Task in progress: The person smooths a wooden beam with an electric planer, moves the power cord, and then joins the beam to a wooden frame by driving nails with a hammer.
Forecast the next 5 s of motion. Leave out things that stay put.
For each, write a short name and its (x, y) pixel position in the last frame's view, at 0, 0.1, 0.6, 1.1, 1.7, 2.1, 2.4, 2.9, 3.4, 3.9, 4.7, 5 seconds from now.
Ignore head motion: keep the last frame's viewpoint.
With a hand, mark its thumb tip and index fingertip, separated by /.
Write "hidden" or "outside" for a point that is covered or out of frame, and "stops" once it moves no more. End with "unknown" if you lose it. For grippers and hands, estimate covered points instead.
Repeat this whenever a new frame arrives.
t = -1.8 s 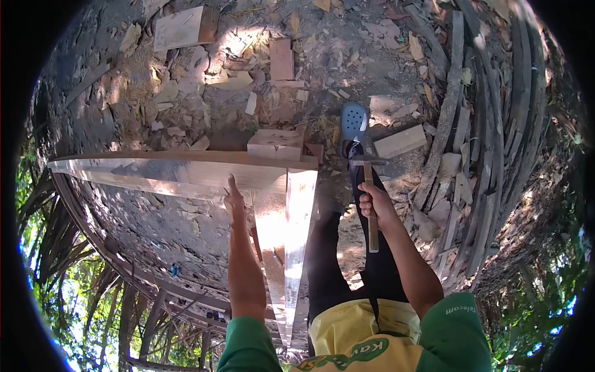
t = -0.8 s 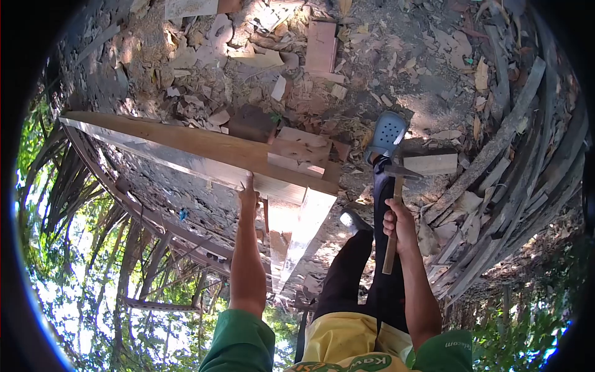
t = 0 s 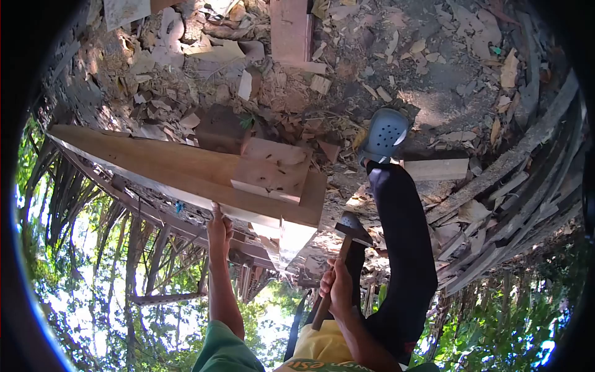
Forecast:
hammer with wooden handle: (337, 270) (340, 265) (350, 222) (341, 231) (430, 330) (461, 352) (500, 371) hidden hidden hidden hidden hidden
metal nails: hidden hidden hidden hidden hidden hidden hidden hidden (66, 244) (49, 199) (43, 167) (39, 167)
left hand: (212, 204)/(224, 224) (213, 204)/(228, 218) (211, 206)/(226, 215) (214, 204)/(225, 220) (238, 233)/(245, 232) (333, 307)/(334, 303) (297, 309)/(293, 299) (244, 344)/(254, 349) (65, 248)/(69, 244) (70, 189)/(71, 187) (42, 167)/(43, 166) (38, 166)/(39, 165)
right hand: (340, 261)/(328, 263) (342, 257)/(332, 259) (353, 220)/(341, 224) (341, 228)/(333, 227) (425, 328)/(426, 320) (462, 342)/(456, 348) (498, 366)/(490, 369) unknown

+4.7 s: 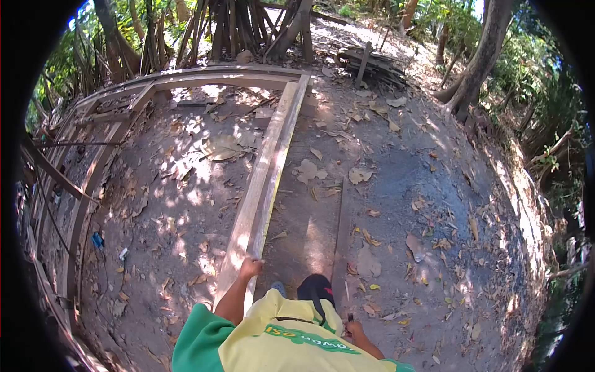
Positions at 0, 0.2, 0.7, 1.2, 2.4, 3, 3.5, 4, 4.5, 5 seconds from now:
hammer with wooden handle: (351, 323) (365, 255) (375, 136) (365, 117) (353, 80) (322, 65) (324, 55) (325, 14) outside outside
metal nails: (261, 262) (276, 196) (291, 125) (299, 89) (322, 65) (320, 66) (318, 69) (308, 66) hidden hidden
left hand: (262, 263)/(261, 267) (279, 197)/(277, 204) (289, 155)/(290, 156) (303, 91)/(303, 93) (324, 64)/(325, 65) (324, 66)/(326, 67) (320, 69)/(322, 70) (310, 66)/(311, 67) (287, 54)/(289, 55) (264, 52)/(265, 52)
right hand: (344, 322)/(344, 327) (348, 291)/(347, 296) (368, 128)/(370, 133) (360, 118)/(362, 119) (349, 81)/(351, 81) (323, 64)/(322, 66) (326, 55)/(326, 56) (326, 12)/(324, 14) outside outside

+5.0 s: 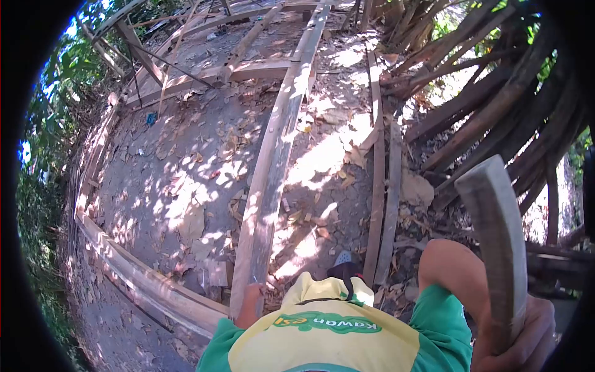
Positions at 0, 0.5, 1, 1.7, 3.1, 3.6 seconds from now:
hammer with wooden handle: (503, 288) (399, 4) outside outside outside outside
left hand: (260, 282)/(261, 284) (284, 192)/(286, 194) (306, 62)/(306, 65) (313, 47)/(313, 48) (321, 3)/(321, 4) outside

